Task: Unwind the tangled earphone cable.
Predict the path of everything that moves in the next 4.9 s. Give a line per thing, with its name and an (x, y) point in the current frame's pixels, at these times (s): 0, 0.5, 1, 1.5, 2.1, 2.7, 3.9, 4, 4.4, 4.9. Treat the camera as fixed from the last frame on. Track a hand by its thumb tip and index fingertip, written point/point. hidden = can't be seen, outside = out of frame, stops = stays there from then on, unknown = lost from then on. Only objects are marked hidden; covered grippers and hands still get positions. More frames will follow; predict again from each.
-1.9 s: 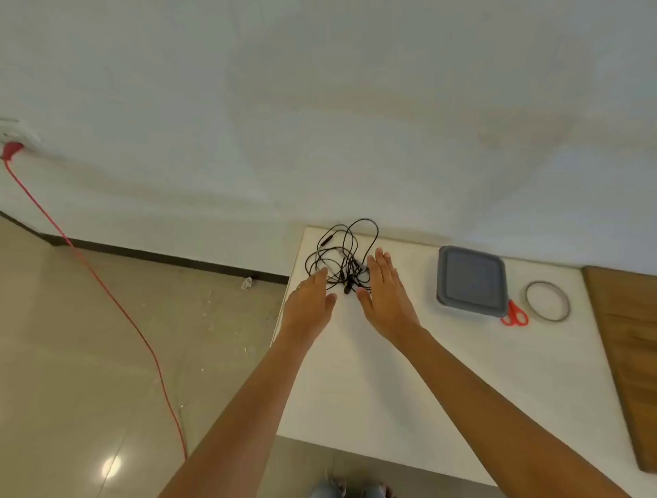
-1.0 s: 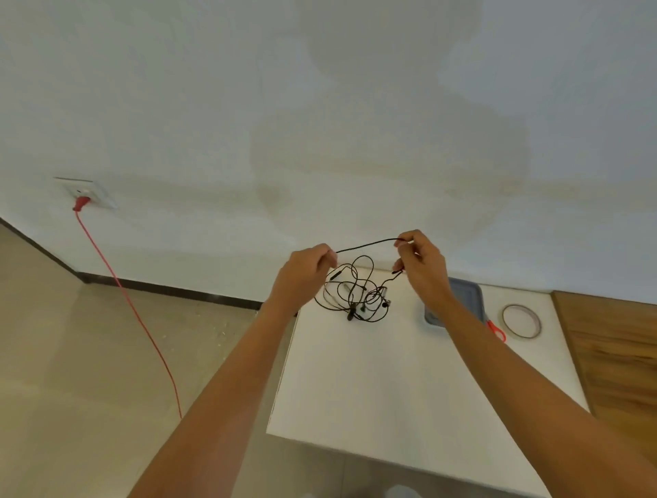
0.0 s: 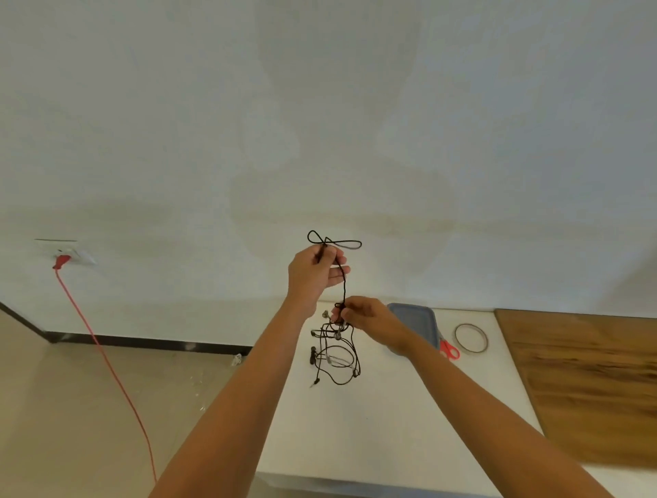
black earphones: (339, 298) (345, 297) (358, 287) (361, 279) (362, 285) (354, 270) (321, 258) (316, 247) (325, 246) (372, 320)
black and silver earphones: (336, 349) (346, 326) (363, 324) (363, 333) (370, 342) (357, 340) (348, 378) (348, 380) (331, 415) (345, 497)
left hand: (328, 248)/(339, 256) (358, 284)/(353, 277) (344, 273)/(346, 283) (267, 202)/(278, 211) (263, 195)/(226, 158) (332, 242)/(343, 246) (250, 124)/(273, 133) (215, 94)/(242, 100) (258, 165)/(278, 186) (388, 265)/(388, 288)
right hand: (341, 310)/(335, 311) (355, 280)/(348, 283) (371, 262)/(364, 271) (365, 297)/(370, 290) (381, 278)/(375, 286) (364, 261)/(355, 266) (332, 294)/(325, 303) (342, 309)/(337, 322) (377, 264)/(361, 281) (378, 275)/(363, 291)

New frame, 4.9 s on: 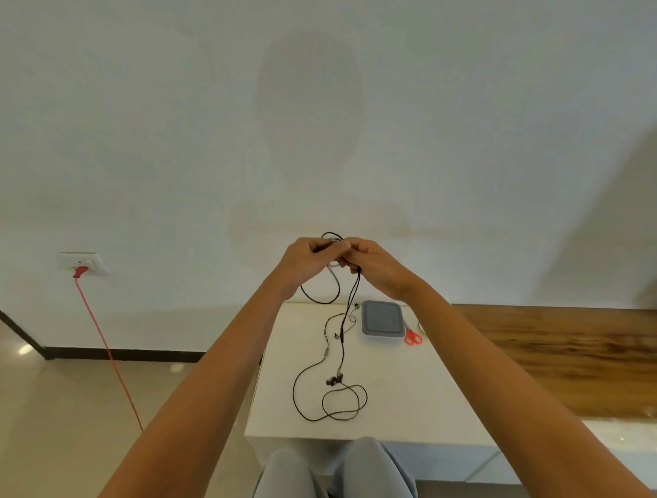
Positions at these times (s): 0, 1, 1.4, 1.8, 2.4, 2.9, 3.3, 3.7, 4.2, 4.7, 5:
black earphones: (339, 279) (329, 279) (337, 271) (320, 275) (293, 268) (342, 277) (364, 328) (349, 334) (354, 358) (355, 340) (373, 349)
black and silver earphones: (320, 375) (327, 358) (331, 339) (324, 337) (317, 345) (320, 362) stops
left hand: (346, 240)/(347, 256) (337, 271)/(322, 283) (340, 264)/(328, 277) (322, 256)/(323, 262) (293, 254)/(295, 259) (319, 253)/(332, 258) (341, 263)/(357, 277) (343, 262)/(361, 278) (334, 272)/(344, 291) (337, 256)/(356, 253) (353, 290)/(369, 295)
right hand: (341, 249)/(332, 259) (349, 263)/(339, 268) (347, 263)/(338, 259) (334, 291)/(328, 292) (326, 302)/(325, 299) (357, 278)/(350, 278) (373, 321)/(372, 325) (358, 289)/(350, 281) (361, 279)/(357, 283) (352, 324)/(346, 337) (371, 291)/(366, 305)

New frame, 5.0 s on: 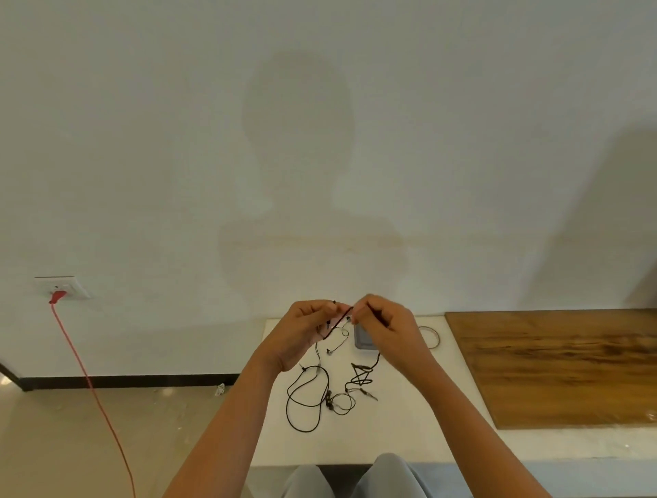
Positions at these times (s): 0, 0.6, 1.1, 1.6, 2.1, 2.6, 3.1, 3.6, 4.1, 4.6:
black earphones: (361, 370) (372, 360) (353, 325) (365, 328) (384, 317) (338, 289) (311, 295) (322, 291) (327, 323) (308, 305)
left hand: (338, 306)/(355, 311) (329, 292)/(335, 306) (271, 254)/(284, 258) (305, 306)/(312, 308) (283, 307)/(289, 329) (209, 255)/(208, 267) (125, 269)/(131, 271) (198, 307)/(210, 312) (314, 303)/(315, 318) (269, 275)/(273, 296)
right hand: (356, 307)/(351, 322) (348, 286)/(345, 295) (364, 325)/(357, 338) (362, 288)/(367, 322) (363, 291)/(365, 291) (378, 295)/(380, 315) (391, 308)/(391, 313) (374, 289)/(373, 289) (332, 310)/(323, 308) (336, 303)/(337, 307)

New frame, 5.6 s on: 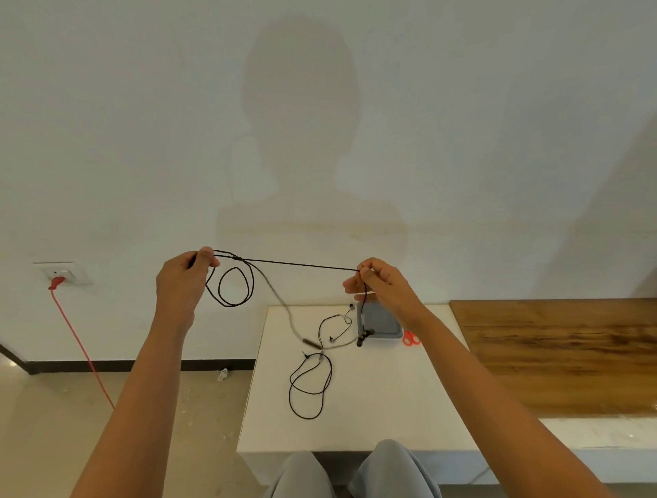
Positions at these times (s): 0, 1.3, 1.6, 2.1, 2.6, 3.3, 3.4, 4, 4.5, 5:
black earphones: (257, 272) (246, 275) (255, 272) (284, 268) (318, 278) (317, 279) (314, 283) (320, 260) (278, 275) (311, 288)
left hand: (207, 246)/(220, 263) (194, 240)/(212, 253) (222, 234)/(237, 249) (285, 231)/(295, 253) (273, 226)/(286, 244) (257, 246)/(270, 250) (282, 250)/(291, 257) (283, 243)/(295, 241) (232, 231)/(247, 222) (306, 281)/(322, 282)
right hand: (362, 269)/(355, 281) (371, 366)/(372, 353) (381, 361)/(380, 348) (321, 297)/(322, 280) (322, 295)/(311, 297) (372, 303)/(368, 283) (351, 291)/(350, 262) (337, 266)/(325, 279) (347, 327)/(344, 346) (330, 241)/(326, 251)

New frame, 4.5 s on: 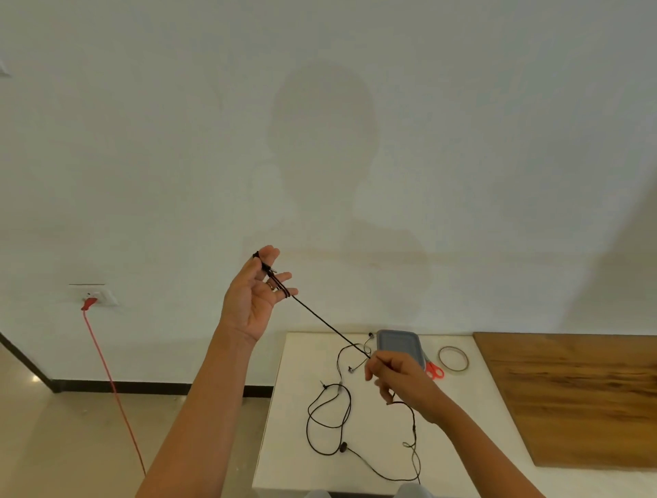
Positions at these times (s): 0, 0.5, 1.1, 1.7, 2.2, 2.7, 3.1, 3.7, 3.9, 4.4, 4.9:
black earphones: (303, 305) (335, 319) (332, 291) (350, 319) (337, 306) (337, 324) (346, 333) (333, 328) (340, 350) (356, 359) (362, 368)
left hand: (260, 261)/(275, 253) (330, 311)/(346, 313) (315, 256)/(328, 262) (350, 303)/(368, 311) (330, 277)/(345, 284) (339, 309)/(355, 315) (347, 308)/(358, 322) (339, 306)/(355, 319) (357, 329)/(365, 343) (359, 324)/(359, 341) (350, 326)/(355, 345)
right hand: (371, 360)/(368, 380) (356, 274)/(353, 284) (345, 323)/(339, 335) (351, 279)/(353, 287) (352, 312)/(338, 335) (347, 302)/(350, 329) (349, 301)/(352, 309) (348, 364)/(345, 380) (348, 339)/(352, 338) (354, 320)/(355, 321) (362, 328)/(355, 332)

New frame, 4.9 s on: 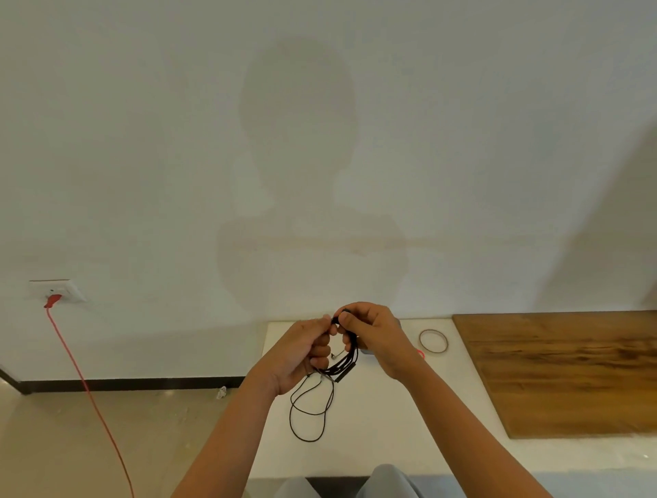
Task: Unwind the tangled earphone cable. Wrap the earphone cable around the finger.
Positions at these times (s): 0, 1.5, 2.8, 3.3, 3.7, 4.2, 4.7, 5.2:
black earphones: (341, 356) (361, 390) (345, 325) (337, 324) (320, 325) (315, 363) (331, 315) (355, 324)
roll of tape: (433, 341) (428, 340) (354, 306) (343, 307) (332, 314) (355, 349) (350, 381) (363, 369)
left hand: (328, 314)/(333, 334) (351, 376)/(355, 382) (339, 287)/(352, 298) (327, 284)/(342, 295) (304, 285)/(313, 300) (304, 316)/(304, 345) (326, 299)/(336, 315) (351, 318)/(374, 319)
right hand: (341, 316)/(333, 320) (424, 357)/(425, 356) (354, 316)/(364, 304) (351, 311)/(356, 323) (360, 320)/(361, 332) (379, 317)/(367, 322) (353, 333)/(353, 343) (358, 318)/(361, 329)

